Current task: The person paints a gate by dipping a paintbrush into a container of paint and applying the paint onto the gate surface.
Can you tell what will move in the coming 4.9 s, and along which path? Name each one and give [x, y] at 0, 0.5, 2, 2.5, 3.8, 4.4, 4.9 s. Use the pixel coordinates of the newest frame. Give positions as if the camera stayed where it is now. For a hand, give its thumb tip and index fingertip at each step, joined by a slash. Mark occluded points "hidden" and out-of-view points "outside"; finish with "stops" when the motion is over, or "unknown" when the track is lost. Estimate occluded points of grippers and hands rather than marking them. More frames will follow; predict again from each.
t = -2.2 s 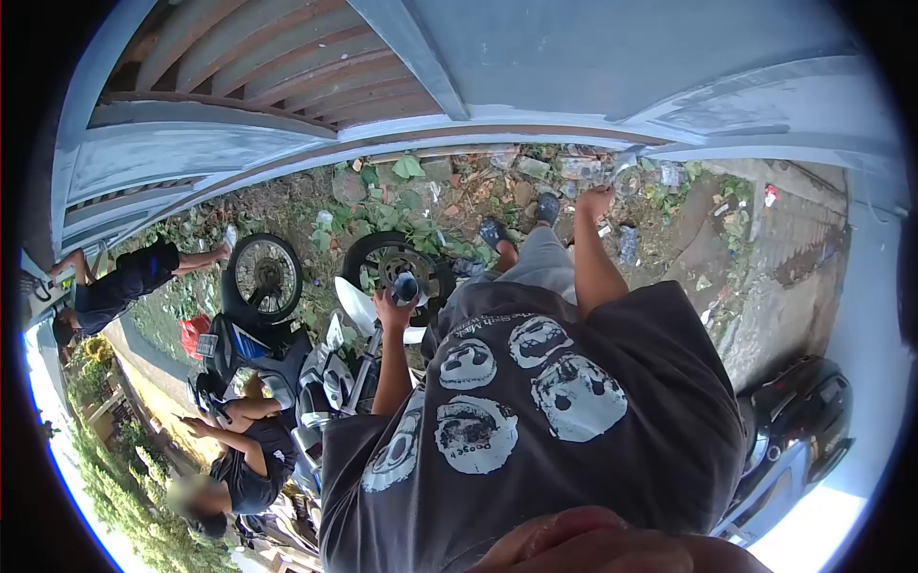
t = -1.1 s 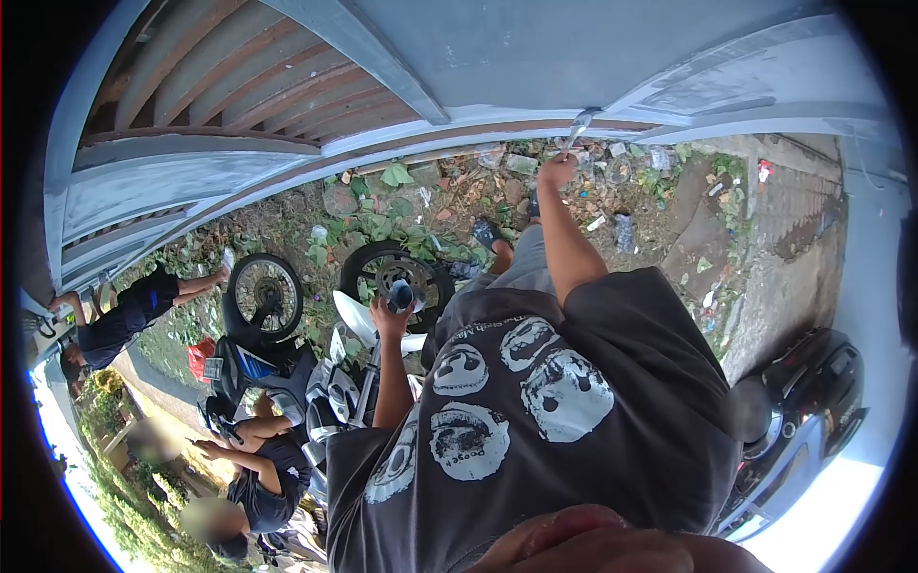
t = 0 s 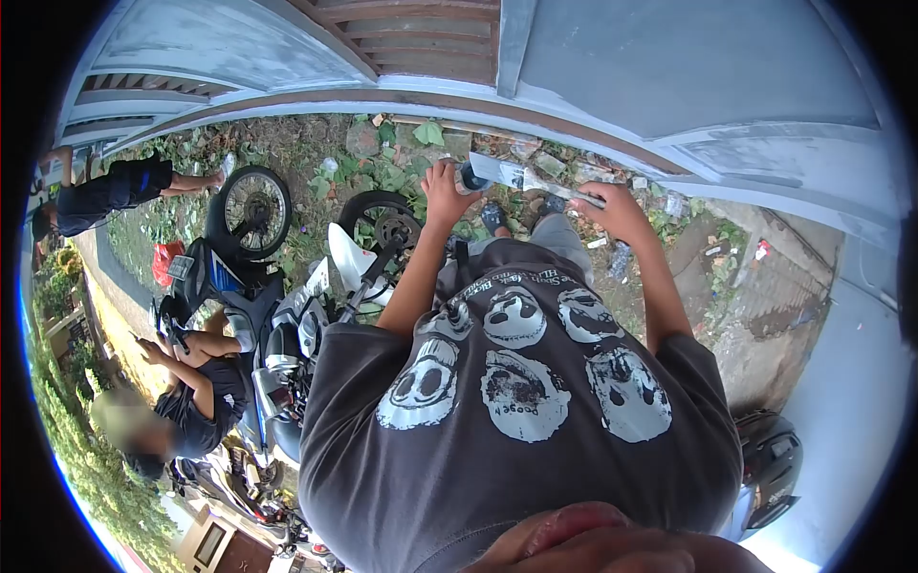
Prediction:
paintbrush: [538, 183] [524, 183] [541, 181] [536, 171] [551, 176] [580, 144] [558, 160]
small plastic paint cup: [472, 176] [483, 179] [472, 181] [458, 176] [470, 164] [427, 167] [424, 205]
left hand: [477, 196]/[455, 167] [485, 200]/[468, 169] [474, 201]/[453, 173] [464, 197]/[435, 171] [471, 185]/[451, 155] [434, 187]/[404, 165] [432, 222]/[403, 204]
right hand: [573, 204]/[580, 195] [555, 194]/[561, 187] [589, 197]/[586, 171] [598, 189]/[598, 171] [597, 172]/[597, 188] [626, 190]/[621, 198] [589, 187]/[596, 177]

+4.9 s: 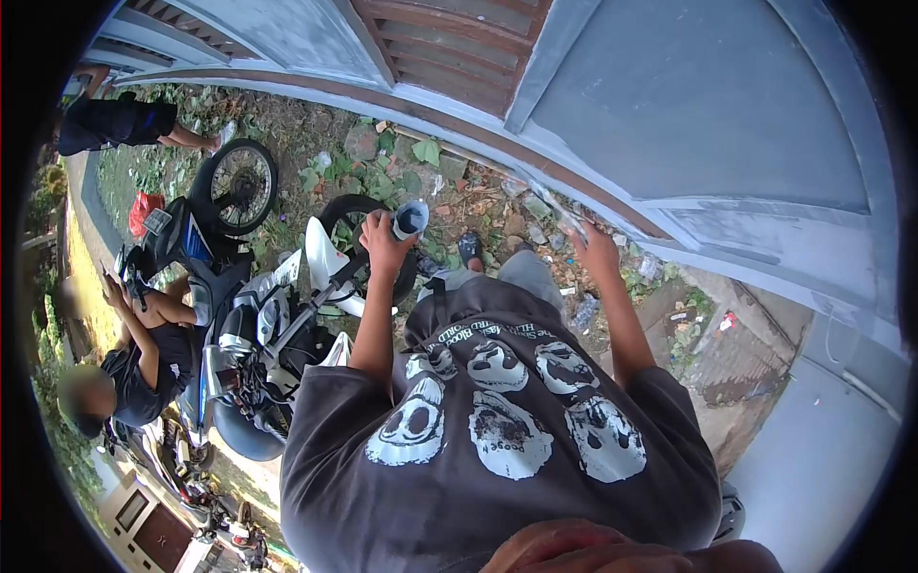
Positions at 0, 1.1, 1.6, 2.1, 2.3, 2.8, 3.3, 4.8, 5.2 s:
paintbrush: [549, 202] [565, 173] [561, 162] [557, 161] [556, 160] [559, 163] [600, 194] [563, 159] [589, 179]
small plastic paint cup: [410, 219] [424, 303] [425, 307] [423, 324] [423, 326] [423, 329] [430, 304] [434, 324] [434, 311]
left hand: [414, 237]/[390, 213] [434, 318]/[406, 304] [434, 323]/[408, 309] [433, 339]/[405, 325] [432, 341]/[405, 326] [433, 344]/[407, 328] [436, 319]/[413, 299] [445, 337]/[419, 325] [445, 325]/[418, 311]
right hand: [574, 234]/[582, 226] [578, 192]/[583, 189] [574, 178]/[577, 175] [573, 179]/[577, 172] [571, 179]/[576, 173] [570, 180]/[574, 173] [605, 215]/[609, 212] [575, 182]/[578, 178] [597, 209]/[599, 206]

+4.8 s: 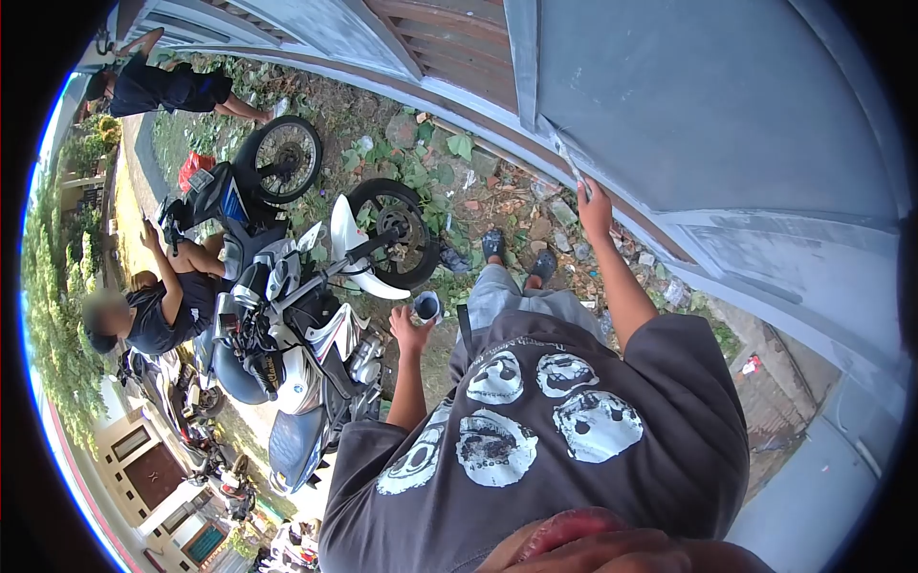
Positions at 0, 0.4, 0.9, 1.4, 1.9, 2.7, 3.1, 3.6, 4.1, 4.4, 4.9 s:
paintbrush: [569, 159] [598, 183] [573, 173] [598, 219] [575, 198] [567, 162] [562, 162] [584, 184] [571, 205] [560, 162] [601, 225]
small plastic paint cup: [425, 308] [427, 296] [427, 296] [428, 300] [424, 298] [421, 322] [421, 324] [415, 331] [426, 306] [422, 317] [427, 314]
left hand: [433, 322]/[410, 306] [436, 311]/[412, 293] [435, 311]/[412, 293] [438, 317]/[413, 301] [435, 315]/[412, 299] [433, 334]/[406, 322] [431, 336]/[404, 324] [422, 345]/[399, 326] [431, 322]/[407, 301] [429, 330]/[404, 311] [434, 329]/[411, 311]
right hand: [578, 184]/[585, 180] [602, 215]/[606, 213] [584, 211]/[591, 209] [606, 243]/[615, 236] [589, 220]/[597, 220] [579, 189]/[588, 186] [569, 189]/[576, 187] [583, 206]/[589, 207] [582, 238]/[585, 239] [572, 190]/[575, 193] [598, 256]/[597, 257]

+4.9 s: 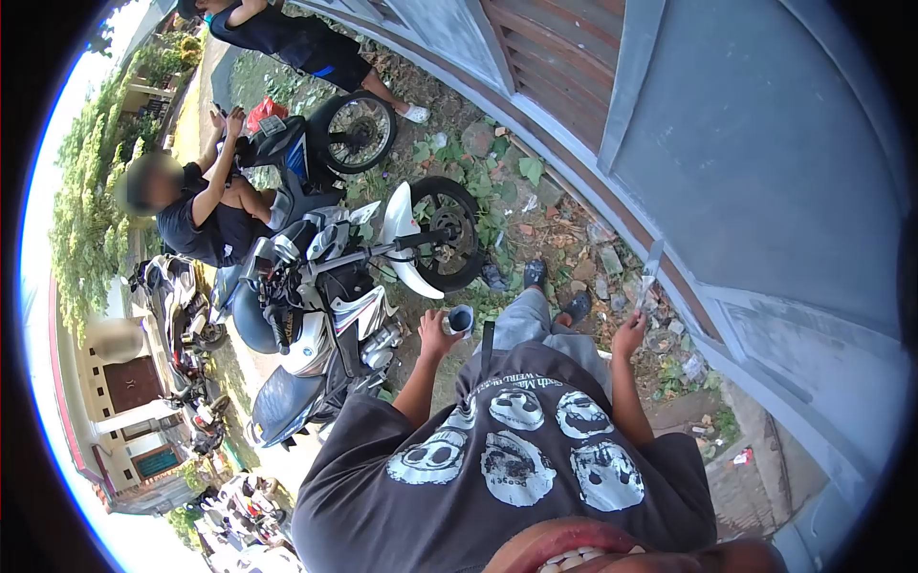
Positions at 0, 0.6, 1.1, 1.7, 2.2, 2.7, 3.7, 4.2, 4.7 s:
paintbrush: [647, 281] [637, 264] [619, 264] [621, 266] [632, 250] [639, 231] [627, 210] [623, 218] [630, 199]
small plastic paint cup: [459, 319] [336, 128] [219, 22] [242, 22] [293, 44] [494, 236] [452, 251] [456, 237] [446, 253]
left hand: [462, 335]/[444, 312] [351, 145]/[320, 131] [232, 23]/[206, 30] [254, 32]/[225, 32] [306, 53]/[280, 49] [500, 252]/[487, 231] [455, 265]/[441, 243] [459, 252]/[448, 228] [450, 264]/[434, 240]
right hand: [637, 310]/[635, 311] [629, 295]/[633, 299] [606, 296]/[614, 304] [610, 297]/[607, 305] [624, 289]/[629, 290] [644, 247]/[654, 253] [626, 227]/[635, 236] [626, 236]/[630, 246] [631, 213]/[639, 220]

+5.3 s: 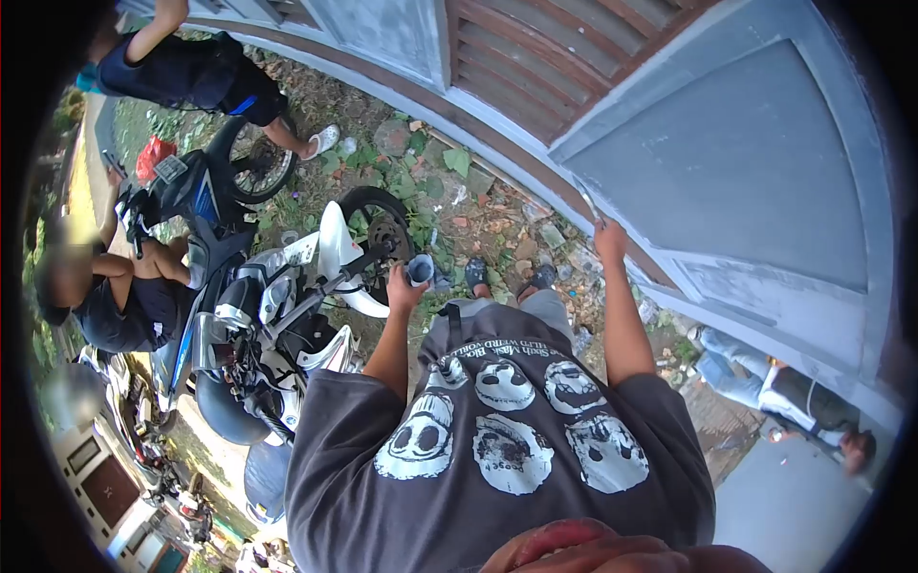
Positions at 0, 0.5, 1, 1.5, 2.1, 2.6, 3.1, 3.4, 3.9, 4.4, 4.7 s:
paintbrush: [591, 205] [601, 213] [610, 207] [608, 213] [610, 224] [599, 213] [603, 204] [637, 244] [619, 222] [611, 237] [618, 219]
right hand: [595, 219]/[601, 219] [603, 242]/[609, 240] [611, 222]/[617, 222] [607, 235]/[612, 232] [609, 246]/[613, 248] [607, 233]/[612, 232] [608, 220]/[613, 221] [637, 255]/[641, 258] [624, 239]/[627, 239] [613, 256]/[619, 252] [619, 241]/[625, 238]

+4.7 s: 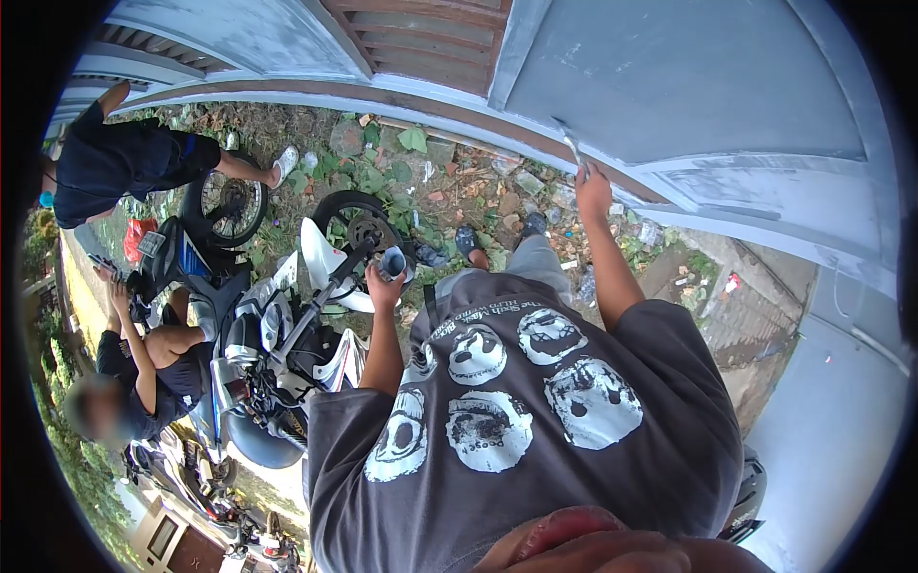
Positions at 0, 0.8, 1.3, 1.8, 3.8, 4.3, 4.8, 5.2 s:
paintbrush: [574, 146] [584, 164] [580, 191] [539, 137] [576, 209] [626, 205] [635, 183] [633, 182]
small plastic paint cup: [390, 264] [390, 266] [391, 269] [384, 271] [392, 262] [420, 266] [426, 264] [426, 281]
left hand: [404, 272]/[374, 262] [404, 275]/[376, 263] [405, 277]/[377, 267] [399, 280]/[370, 268] [407, 275]/[377, 263] [431, 276]/[408, 265] [442, 273]/[415, 264] [443, 287]/[418, 281]
right hand: [580, 168]/[587, 164] [589, 184]/[597, 185] [588, 211]/[594, 209] [547, 151]/[554, 144] [578, 218]/[581, 218] [626, 219]/[631, 223] [637, 197]/[642, 200] [634, 195]/[639, 201]

